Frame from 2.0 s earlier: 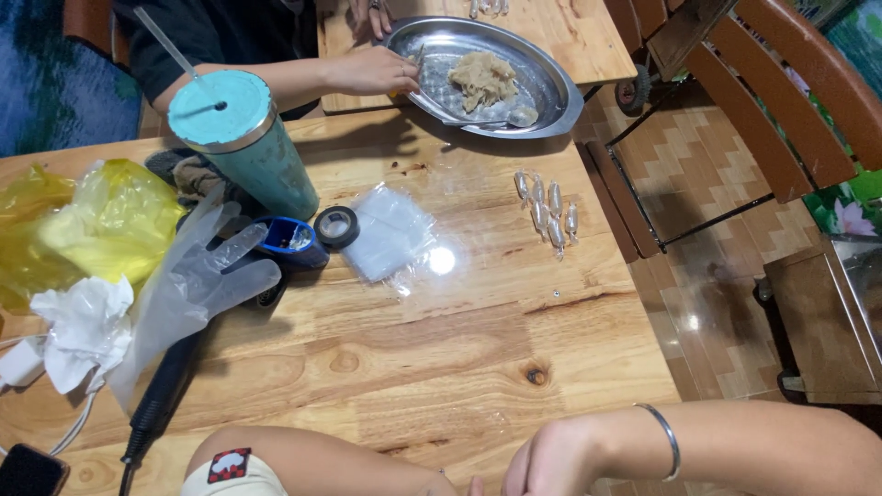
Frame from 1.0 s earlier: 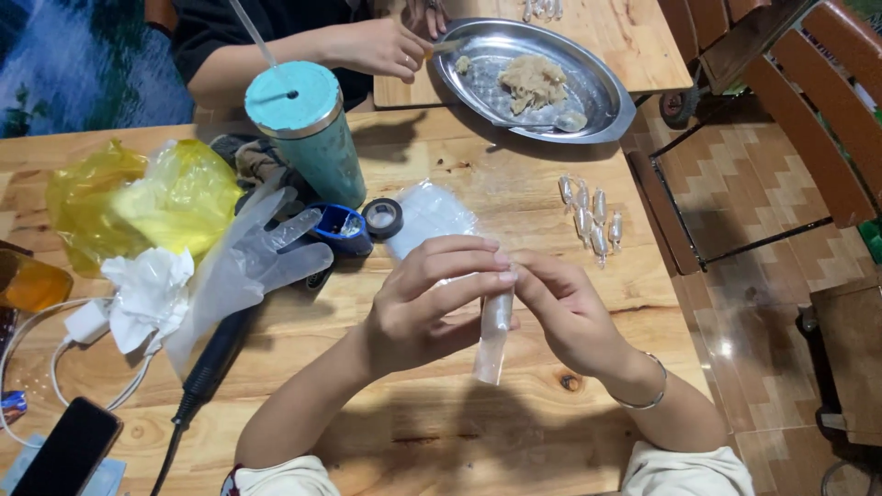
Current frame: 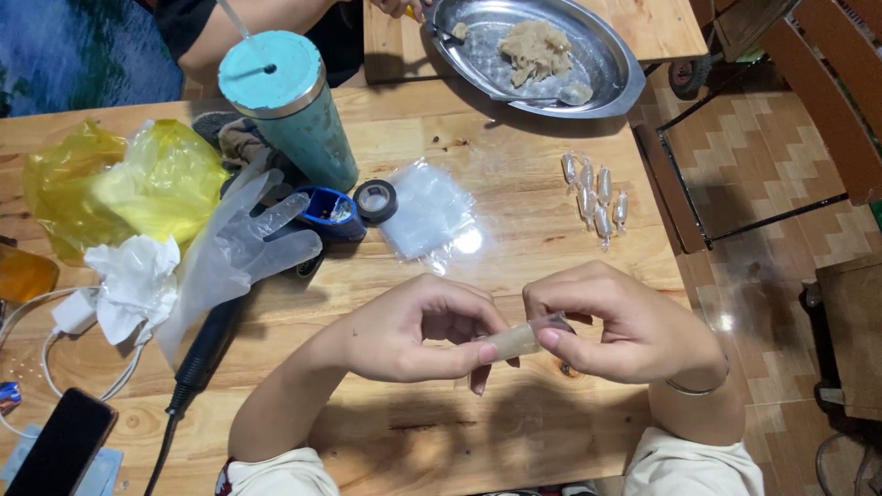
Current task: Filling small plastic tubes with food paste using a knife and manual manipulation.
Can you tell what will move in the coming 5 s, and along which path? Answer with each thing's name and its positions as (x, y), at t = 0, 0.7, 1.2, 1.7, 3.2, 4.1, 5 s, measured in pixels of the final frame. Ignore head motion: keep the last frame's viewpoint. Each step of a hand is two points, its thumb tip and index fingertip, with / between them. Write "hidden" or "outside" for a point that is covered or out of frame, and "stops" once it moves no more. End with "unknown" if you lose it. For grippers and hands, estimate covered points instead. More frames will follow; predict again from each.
paste roll in clear plastic wrapper: (517, 340) (509, 282) (493, 321) (482, 240) (527, 332) (540, 353) (549, 367)
left hand: (493, 351)/(513, 358) (438, 315)/(462, 292) (429, 347)/(449, 337) (429, 240)/(424, 240) (482, 348)/(493, 343) (488, 350)/(502, 360) (495, 365)/(507, 347)
right hand: (535, 330)/(556, 353) (553, 278)/(547, 322) (530, 311)/(515, 339) (528, 240)/(514, 230) (571, 328)/(547, 361) (581, 352)/(563, 393) (605, 384)/(581, 363)

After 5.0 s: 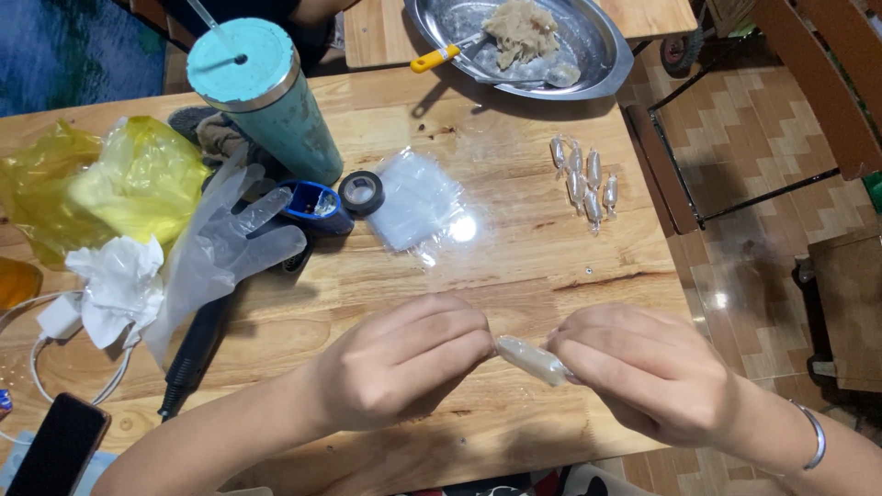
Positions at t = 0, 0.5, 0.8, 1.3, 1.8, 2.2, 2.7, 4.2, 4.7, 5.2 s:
paste roll in clear plastic wrapper: (531, 360) (549, 445) (531, 405) (511, 344) (512, 337) (501, 344) (493, 334) hidden (497, 333) (519, 337)
left hand: (474, 360)/(487, 341) (506, 455)/(514, 437) (494, 431)/(501, 420) (467, 363)/(476, 369) (477, 365)/(467, 335) (455, 332)/(473, 361) (451, 321)/(466, 325) (426, 479)/outside (463, 362)/(483, 355) (454, 374)/(479, 360)
right hand: (588, 374)/(565, 353) (573, 429)/(574, 412) (545, 380)/(545, 369) (547, 324)/(518, 330) (561, 334)/(537, 321) (538, 331)/(523, 372) (532, 335)/(530, 374) (513, 441)/(497, 436) (531, 319)/(521, 303) (559, 327)/(529, 341)

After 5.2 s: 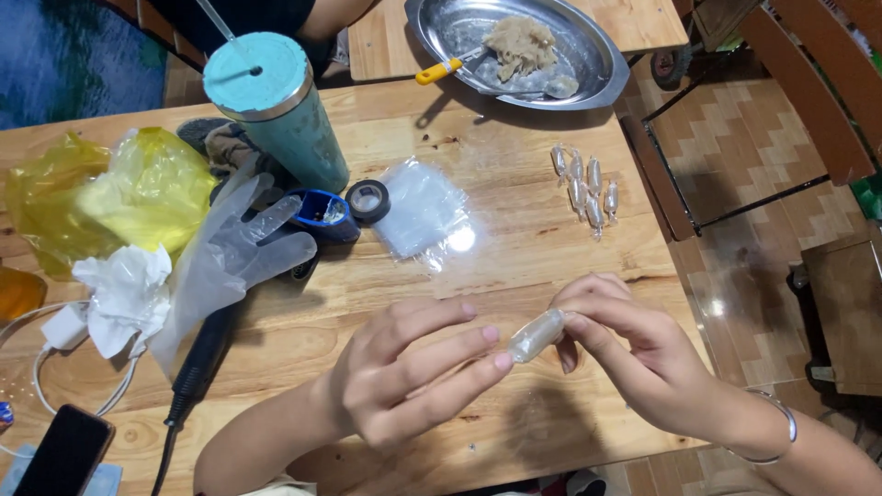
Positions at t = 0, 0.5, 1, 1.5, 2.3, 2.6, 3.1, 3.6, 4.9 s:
paste roll in clear plastic wrapper: (536, 335) (525, 351) (518, 354) (513, 358) (518, 387) (521, 392) (504, 361) (505, 337) (537, 369)
left hand: (475, 370)/(500, 356) (482, 370)/(488, 385) (471, 363)/(479, 384) (467, 366)/(474, 373) (485, 394)/(485, 405) (485, 404)/(483, 416) (466, 366)/(472, 372) (450, 355)/(469, 341) (500, 385)/(512, 377)
right hand: (574, 325)/(543, 340) (564, 337)/(535, 360) (560, 342)/(528, 367) (556, 356)/(542, 398) (553, 378)/(556, 426) (555, 379)/(558, 427) (541, 355)/(542, 401) (549, 335)/(539, 324) (572, 361)/(569, 331)

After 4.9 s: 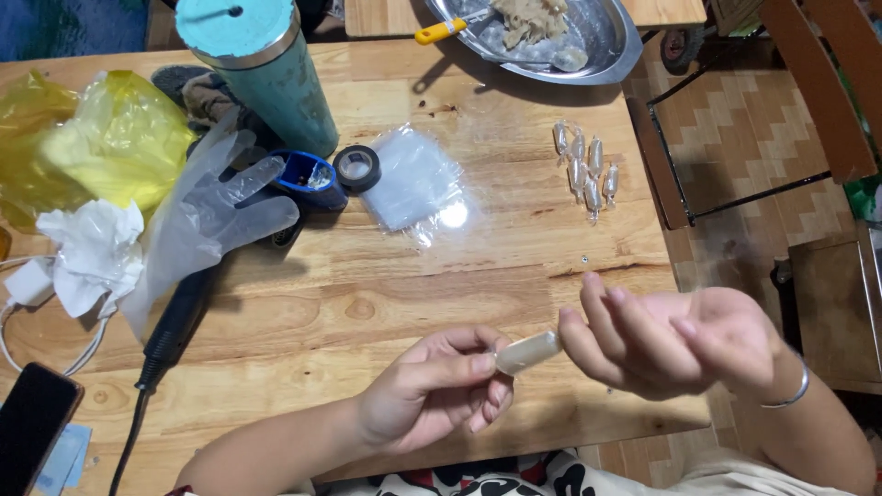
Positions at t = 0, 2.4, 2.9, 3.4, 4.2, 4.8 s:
paste roll in clear plastic wrapper: (528, 353) (558, 208) stops
right hand: (566, 346)/(565, 315) (680, 167)/(676, 170) (661, 164)/(660, 166) (651, 168)/(648, 170) (648, 164)/(646, 166) (587, 192)/(623, 157)

